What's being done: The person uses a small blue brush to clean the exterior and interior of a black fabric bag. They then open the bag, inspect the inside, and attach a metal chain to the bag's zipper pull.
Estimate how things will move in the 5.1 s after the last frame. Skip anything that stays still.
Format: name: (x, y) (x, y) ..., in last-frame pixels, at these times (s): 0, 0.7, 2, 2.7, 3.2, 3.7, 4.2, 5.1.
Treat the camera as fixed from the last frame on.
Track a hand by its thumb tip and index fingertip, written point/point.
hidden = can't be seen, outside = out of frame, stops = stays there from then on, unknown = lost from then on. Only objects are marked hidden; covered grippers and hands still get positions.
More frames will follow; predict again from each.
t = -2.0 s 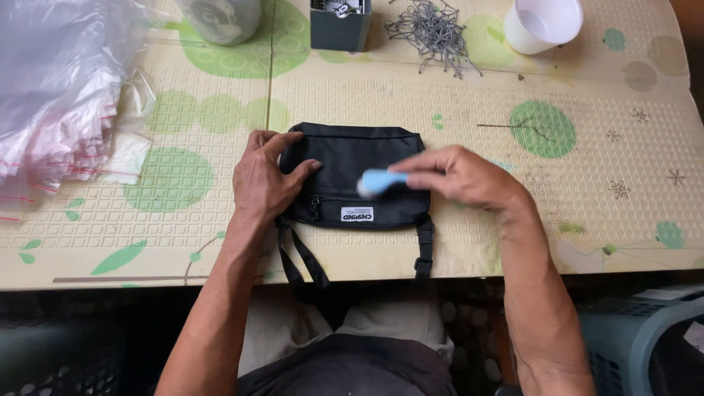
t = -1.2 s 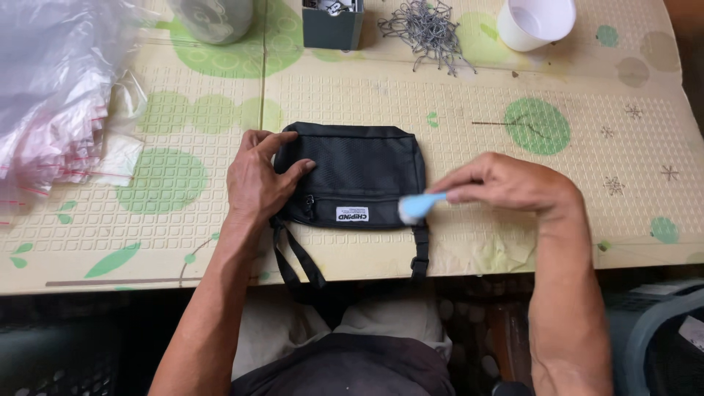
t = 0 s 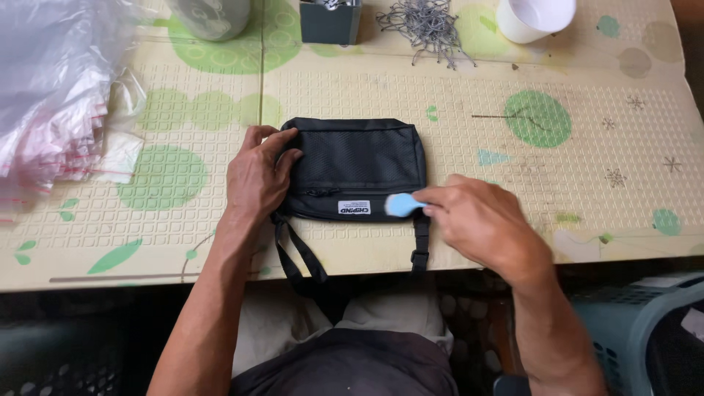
small blue brush: (425, 206) (410, 217) (455, 220) (457, 216) (447, 129) (443, 136) (461, 193) (459, 205)
left hand: (299, 151)/(295, 130) (329, 192)/(320, 199) (331, 205)/(328, 206) (385, 199)/(373, 178) (407, 156)/(378, 157) (416, 134)/(401, 146) (402, 141)/(401, 147) (401, 129)/(402, 139)
right hand: (423, 203)/(412, 198) (424, 233)/(414, 202) (461, 232)/(441, 207) (462, 226)/(445, 207) (453, 137)/(440, 119) (448, 144)/(439, 125) (480, 201)/(454, 189) (463, 211)/(446, 194)

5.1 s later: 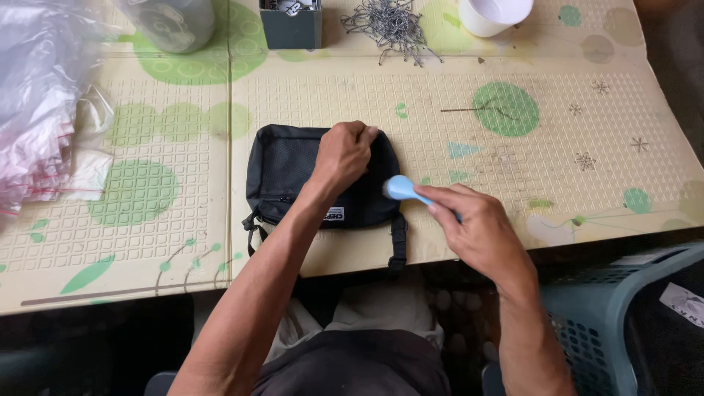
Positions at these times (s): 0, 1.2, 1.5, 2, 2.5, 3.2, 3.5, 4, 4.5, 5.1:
small blue brush: (422, 197) (345, 194) (298, 213) (472, 191) (439, 161) (437, 171) stops
left hand: (367, 127)/(371, 137) (288, 140)/(289, 126) (285, 135)/(286, 122) (282, 135)/(284, 123) (288, 135)/(286, 126) (270, 177)/(273, 179) (265, 185)/(272, 178) (265, 187)/(272, 180) (270, 191)/(271, 177) (271, 192)/(277, 184)
right hand: (429, 202)/(412, 187) (355, 201)/(334, 190) (313, 221)/(288, 205) (477, 205)/(473, 177) (440, 169)/(441, 162) (289, 237)/(294, 235) (258, 219)/(273, 219) (267, 218)/(275, 223) (264, 216)/(268, 220) (339, 230)/(351, 229)

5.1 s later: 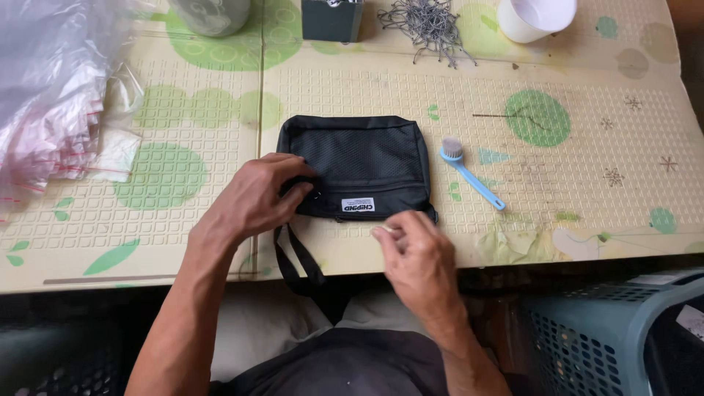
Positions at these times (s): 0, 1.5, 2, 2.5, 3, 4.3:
left hand: (308, 187)/(313, 179) (376, 210)/(372, 187) (366, 195)/(367, 176) (369, 202)/(369, 180) (367, 202)/(371, 188) (379, 199)/(373, 183)
right hand: (375, 230)/(386, 230) (415, 191)/(410, 164) (401, 201)/(405, 165) (414, 194)/(412, 173) (411, 196)/(414, 169) (398, 195)/(410, 187)

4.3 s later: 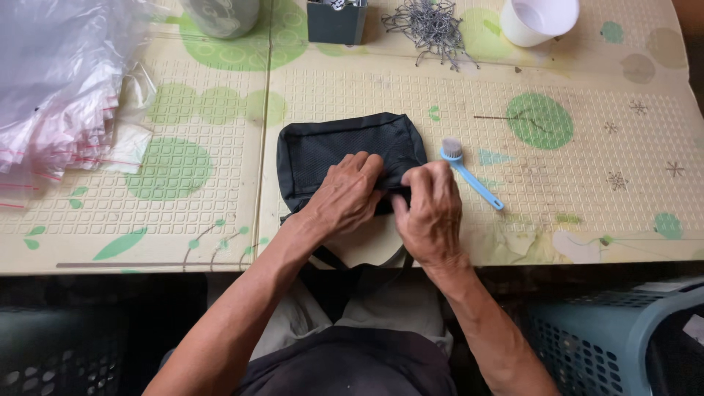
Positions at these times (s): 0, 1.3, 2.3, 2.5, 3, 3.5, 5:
left hand: (377, 197)/(372, 181) (377, 202)/(376, 179) (404, 220)/(385, 207) (394, 213)/(383, 202) (385, 198)/(377, 194) (393, 199)/(381, 201) (398, 210)/(377, 205)
right hand: (396, 193)/(406, 184) (413, 192)/(411, 160) (411, 174)/(421, 166) (413, 179)/(419, 165) (401, 197)/(415, 166) (407, 184)/(420, 165) (412, 187)/(420, 168)

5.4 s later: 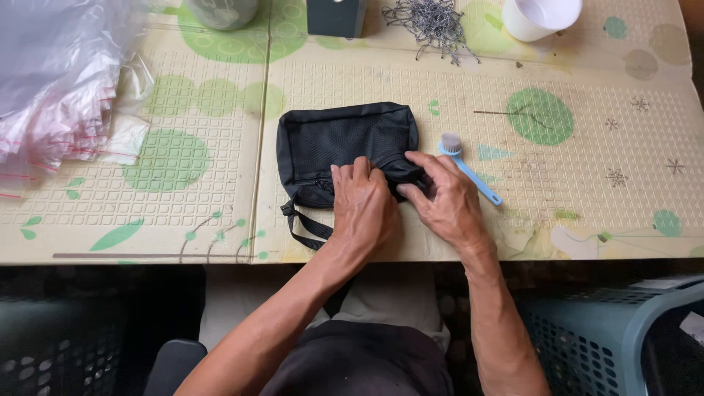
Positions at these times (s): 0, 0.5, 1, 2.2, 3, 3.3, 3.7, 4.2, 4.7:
left hand: (385, 197)/(377, 191) (388, 188)/(375, 192) (387, 189)/(379, 190) (364, 200)/(366, 184) (362, 206)/(366, 186) (365, 200)/(368, 184) (385, 204)/(372, 180) (368, 179)/(364, 181) (329, 210)/(325, 208)
right hand: (401, 187)/(406, 154) (399, 188)/(410, 159) (401, 184)/(410, 163) (420, 172)/(419, 163) (419, 174)/(418, 163) (416, 170)/(420, 167) (415, 194)/(424, 164) (373, 199)/(388, 197) (342, 213)/(354, 215)

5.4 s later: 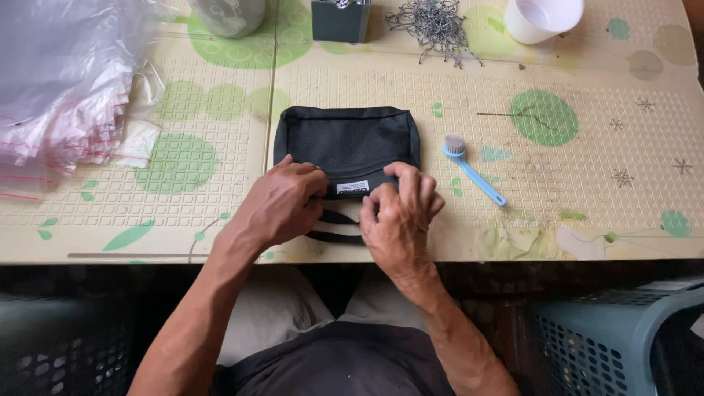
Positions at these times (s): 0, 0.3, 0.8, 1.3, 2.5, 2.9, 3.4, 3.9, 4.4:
left hand: (320, 201)/(317, 201) (348, 208)/(340, 193) (380, 202)/(372, 182) (380, 196)/(368, 189) (372, 199)/(369, 196) (378, 206)/(374, 190) (379, 199)/(376, 182) (376, 197)/(374, 190) (362, 192)/(372, 191)
right hand: (369, 203)/(377, 208) (405, 188)/(411, 175) (393, 199)/(405, 175) (376, 209)/(401, 207) (401, 191)/(410, 160) (400, 173)/(414, 160) (398, 195)/(421, 157) (398, 194)/(419, 176) (365, 207)/(375, 205)

